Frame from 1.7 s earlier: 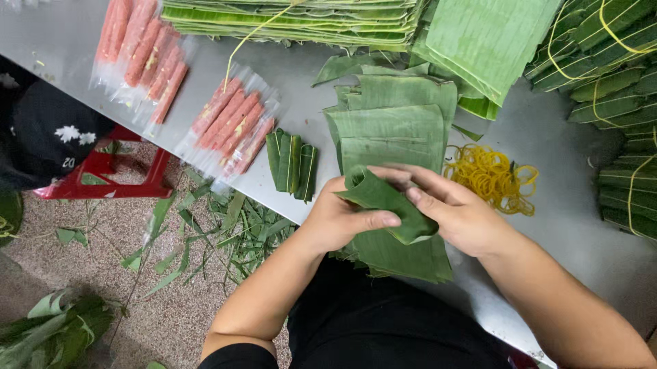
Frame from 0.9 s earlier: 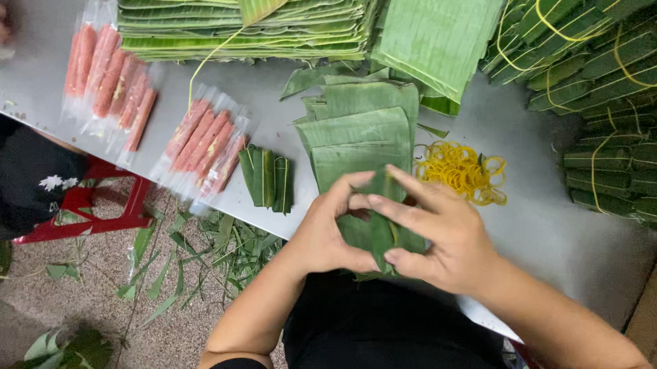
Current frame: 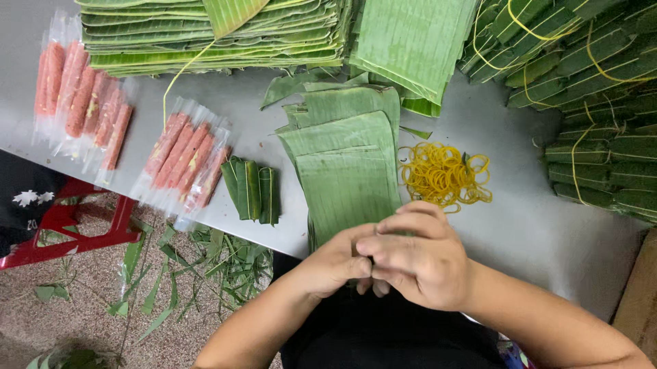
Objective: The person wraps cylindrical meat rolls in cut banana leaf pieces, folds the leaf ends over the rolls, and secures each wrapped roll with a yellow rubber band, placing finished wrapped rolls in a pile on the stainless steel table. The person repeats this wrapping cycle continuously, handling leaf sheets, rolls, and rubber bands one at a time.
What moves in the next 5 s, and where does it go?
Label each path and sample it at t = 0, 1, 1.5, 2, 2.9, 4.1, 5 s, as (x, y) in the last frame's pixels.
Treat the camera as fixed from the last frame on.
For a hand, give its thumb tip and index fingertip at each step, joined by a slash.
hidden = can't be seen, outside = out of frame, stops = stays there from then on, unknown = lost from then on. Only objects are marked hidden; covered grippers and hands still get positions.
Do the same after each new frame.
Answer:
banana leaf wrapped roll: (372, 264) (394, 251) (376, 232) (367, 229) (358, 197) (360, 183) (340, 250)
yellow rubber band: hidden hidden (451, 168) (393, 198) (353, 200) (352, 186) (351, 226)
left hand: (359, 264)/(388, 253) (381, 276)/(401, 217) (387, 270)/(370, 194) (352, 276)/(380, 190) (351, 240)/(359, 171) (363, 223)/(361, 155) (337, 247)/(271, 248)
right hand: (376, 265)/(369, 252) (408, 222)/(392, 218) (454, 172)/(456, 166) (396, 221)/(398, 209) (367, 242)/(380, 238) (371, 234)/(373, 219) (452, 204)/(376, 187)

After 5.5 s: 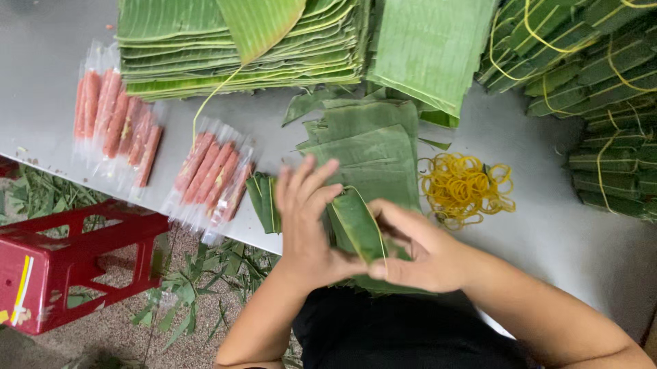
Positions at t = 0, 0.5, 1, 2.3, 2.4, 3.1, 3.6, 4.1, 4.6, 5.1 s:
banana leaf wrapped roll: (357, 225) (292, 241) (299, 208) (314, 201) stops
yellow rubber band: (374, 223) (303, 235) hidden hidden hidden hidden hidden hidden hidden hidden
bright green banana leaf piece: (260, 25) (260, 25) (278, 34) (163, 216) (279, 176) (296, 201) (408, 197) (377, 248) (393, 241) (384, 201)
thin yellow-green leaf rib strip: (208, 97) (208, 97) (278, 126) (416, 85) (199, 238) hidden hidden hidden hidden hidden
left hand: (389, 260)/(340, 188) (309, 267)/(282, 202) (312, 228)/(305, 184) (174, 214)/(159, 197) (274, 192)/(250, 175) (264, 175)/(267, 157) (392, 233)/(413, 212) (359, 214)/(383, 202) (384, 253)/(380, 237) (216, 161)/(200, 155)
right hand: (384, 270)/(358, 223) (318, 135)/(320, 125) outside (569, 19)/(559, 59) (163, 359)/(149, 326) (478, 88)/(467, 153) (410, 159)/(400, 140) (409, 320)/(380, 256) (413, 239)/(398, 221) (398, 255)/(370, 238)

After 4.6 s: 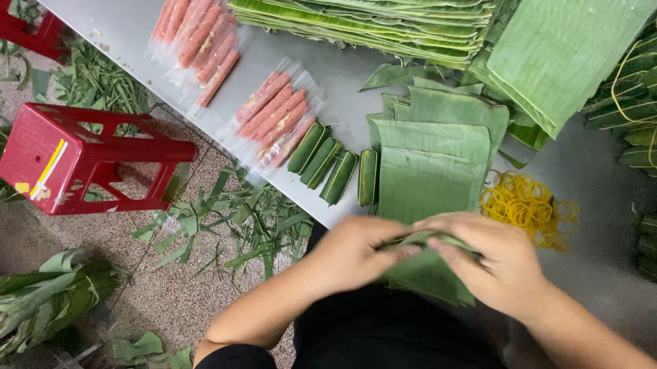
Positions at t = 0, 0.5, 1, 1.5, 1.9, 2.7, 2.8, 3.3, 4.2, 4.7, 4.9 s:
bright green banana leaf piece: (423, 242) (423, 202) (419, 205) (416, 207) (419, 192) (408, 181) (405, 183) (394, 207) (392, 199) (394, 191) (396, 181)
pink meat roll in plastic sleeve: hidden (273, 96) (349, 184) (405, 239) (409, 231) hidden hidden hidden hidden hidden hidden
cut pale green banana leaf sheet: (426, 205) (426, 205) (426, 205) (426, 205) (426, 205) (426, 205) (435, 231) (424, 233) (434, 219) (433, 197) (437, 178)
left hand: (409, 250)/(410, 234) (269, 108)/(256, 97) (346, 194)/(355, 171) (369, 228)/(377, 238) (389, 261)/(393, 232) (386, 243)/(400, 227) (383, 271)/(395, 261) (365, 283)/(384, 269) (377, 246)/(389, 232) (378, 215)/(382, 198) (382, 202)/(392, 177)
right hand: (443, 247)/(435, 224) (418, 257)/(396, 232) (400, 273)/(404, 228) (442, 248)/(432, 257) (422, 275)/(422, 240) (424, 237)/(411, 206) (422, 235)/(411, 203) (409, 260)/(399, 231) (393, 254)/(395, 233) (404, 226)/(403, 202) (410, 219)/(407, 187)

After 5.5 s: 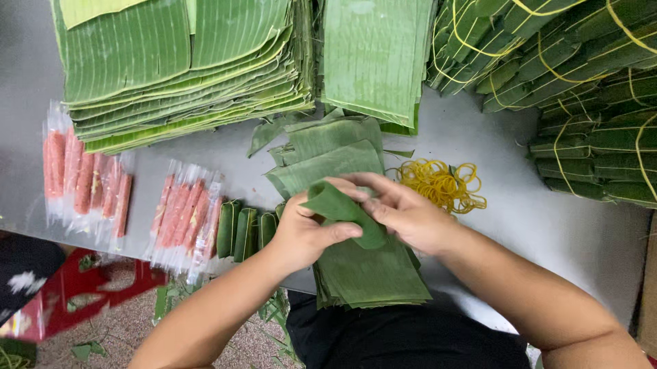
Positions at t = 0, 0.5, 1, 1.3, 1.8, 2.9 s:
cut pale green banana leaf sheet: (346, 213) (368, 226) (346, 235) (362, 265) (376, 281) (373, 271)
left hand: (358, 228)/(358, 199) (369, 235)/(357, 176) (358, 263)/(343, 198) (355, 263)/(368, 221) (357, 278)/(384, 232) (397, 294)/(360, 238)
right hand: (366, 207)/(349, 181) (376, 260)/(362, 200) (366, 268)/(344, 219) (364, 279)/(348, 240) (370, 281)/(360, 271) (408, 193)/(404, 183)

